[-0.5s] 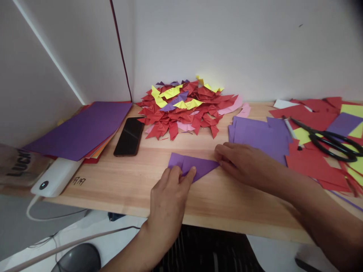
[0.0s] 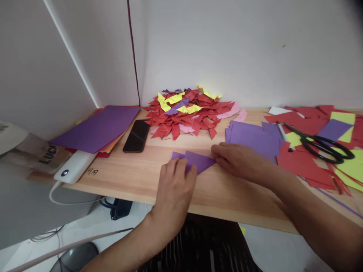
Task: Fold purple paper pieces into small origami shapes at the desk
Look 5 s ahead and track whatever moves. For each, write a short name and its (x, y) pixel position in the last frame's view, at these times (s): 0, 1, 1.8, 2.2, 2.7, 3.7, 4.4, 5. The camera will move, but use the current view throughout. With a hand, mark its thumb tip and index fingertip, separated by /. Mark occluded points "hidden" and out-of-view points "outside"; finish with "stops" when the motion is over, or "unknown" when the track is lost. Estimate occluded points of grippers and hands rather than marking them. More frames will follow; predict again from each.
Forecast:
folded purple paper: (192, 162) (184, 170) (191, 166) (193, 170) (191, 165) (190, 167) (188, 172) (188, 173)
left hand: (188, 176)/(196, 166) (227, 198)/(215, 167) (190, 187)/(188, 165) (187, 176)/(193, 166) (186, 176)/(191, 169) (200, 184)/(203, 169) (195, 222)/(188, 184) (187, 214)/(184, 185)
right hand: (219, 156)/(219, 161) (218, 157)/(220, 161) (217, 157)/(221, 163) (218, 157)/(221, 163) (197, 201)/(187, 175) (209, 197)/(208, 171) (207, 196)/(209, 171) (194, 207)/(195, 180)

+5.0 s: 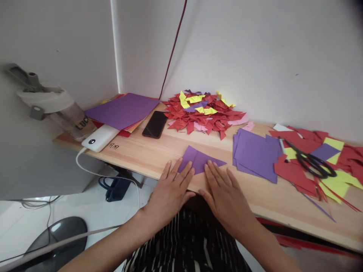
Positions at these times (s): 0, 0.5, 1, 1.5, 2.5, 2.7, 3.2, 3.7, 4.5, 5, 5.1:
folded purple paper: (199, 161) (197, 160) (198, 161) (197, 161) (198, 162) (198, 162) (199, 163) (200, 172) (200, 170) (207, 173) (206, 173)
left hand: (194, 193)/(195, 171) (193, 192)/(195, 170) (191, 192)/(194, 171) (190, 192)/(193, 172) (187, 190)/(192, 172) (188, 191)/(193, 172) (186, 189)/(190, 174) (215, 221)/(216, 192) (208, 212)/(208, 193) (202, 184)/(201, 168) (201, 180)/(201, 166)
right hand: (201, 189)/(203, 168) (197, 193)/(198, 173) (209, 188)/(206, 173) (217, 184)/(209, 171) (191, 201)/(189, 175) (196, 196)/(198, 172) (217, 187)/(221, 169) (223, 207)/(223, 188) (208, 191)/(205, 172) (207, 211)/(203, 187) (205, 211)/(202, 187)

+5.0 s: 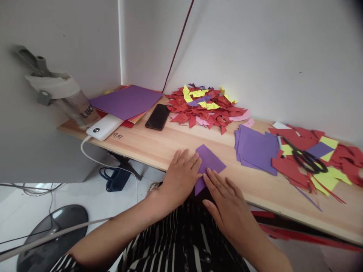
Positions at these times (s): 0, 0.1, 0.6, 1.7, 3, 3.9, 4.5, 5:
left hand: (202, 174)/(201, 160) (201, 170)/(201, 157) (198, 157)/(204, 149) (183, 184)/(194, 173) (182, 188)/(193, 178) stops
right hand: (206, 197)/(203, 177) (204, 198)/(202, 177) (199, 189)/(198, 171) (192, 175)/(192, 158) (195, 159)/(199, 145) (194, 159)/(198, 146) (192, 184)/(190, 165) (196, 162)/(198, 147)

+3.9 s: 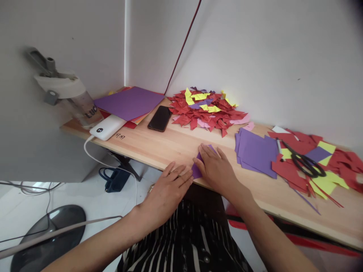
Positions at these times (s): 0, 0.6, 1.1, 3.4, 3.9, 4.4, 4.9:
folded purple paper: (205, 161) (207, 161) (204, 161) (213, 170) (215, 178) stops
black scissors: (303, 162) (303, 162) (303, 162) hidden hidden (249, 246) (244, 229)
left hand: (185, 189)/(194, 179) (185, 189)/(194, 179) (184, 189)/(194, 180) (185, 181)/(192, 178) (185, 189)/(194, 185) (186, 190)/(195, 186) (187, 192)/(196, 188)
right hand: (196, 160)/(199, 148) (193, 185)/(192, 167) (197, 163)/(199, 149) unknown

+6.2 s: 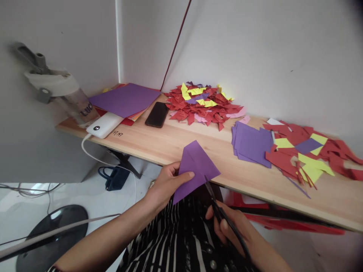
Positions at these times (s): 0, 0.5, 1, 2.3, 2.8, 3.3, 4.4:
folded purple paper: (196, 167) (193, 170) (194, 172) (198, 182) (197, 182) (199, 190) (202, 195)
black scissors: (221, 212) (219, 216) (220, 215) (220, 214) (219, 214) (219, 218) (221, 223)
left hand: (195, 174)/(194, 171) (194, 177)/(194, 170) (196, 179)/(197, 171) (200, 189)/(200, 182) (200, 185)/(200, 183) (201, 184)/(195, 196) (205, 189)/(202, 199)
right hand: (216, 216)/(209, 221) (216, 222)/(209, 226) (214, 218)/(210, 225) (211, 219)/(211, 223) (210, 219)/(214, 227) (210, 220)/(209, 222) (211, 223)/(208, 221)

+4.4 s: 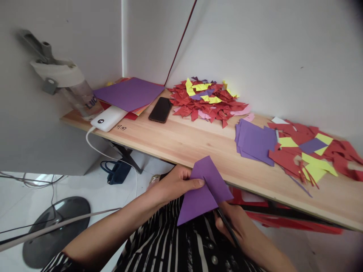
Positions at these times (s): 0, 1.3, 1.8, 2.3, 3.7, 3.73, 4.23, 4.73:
folded purple paper: (205, 189) (208, 193) (209, 195) (209, 197) (212, 202) stops
black scissors: (223, 217) (225, 222) (226, 223) (227, 224) (231, 229) (231, 229) (232, 228) (232, 225)
left hand: (208, 183)/(205, 193) (205, 179)/(194, 191) (206, 181)/(202, 191) (207, 180)/(200, 193) (210, 184)/(201, 196) stops
right hand: (212, 216)/(210, 215) (211, 214)/(214, 220) (211, 219)/(203, 204) (210, 215)/(207, 214) (215, 216)/(208, 209) (215, 217)/(209, 211) (215, 213)/(225, 227) (213, 213)/(220, 227)

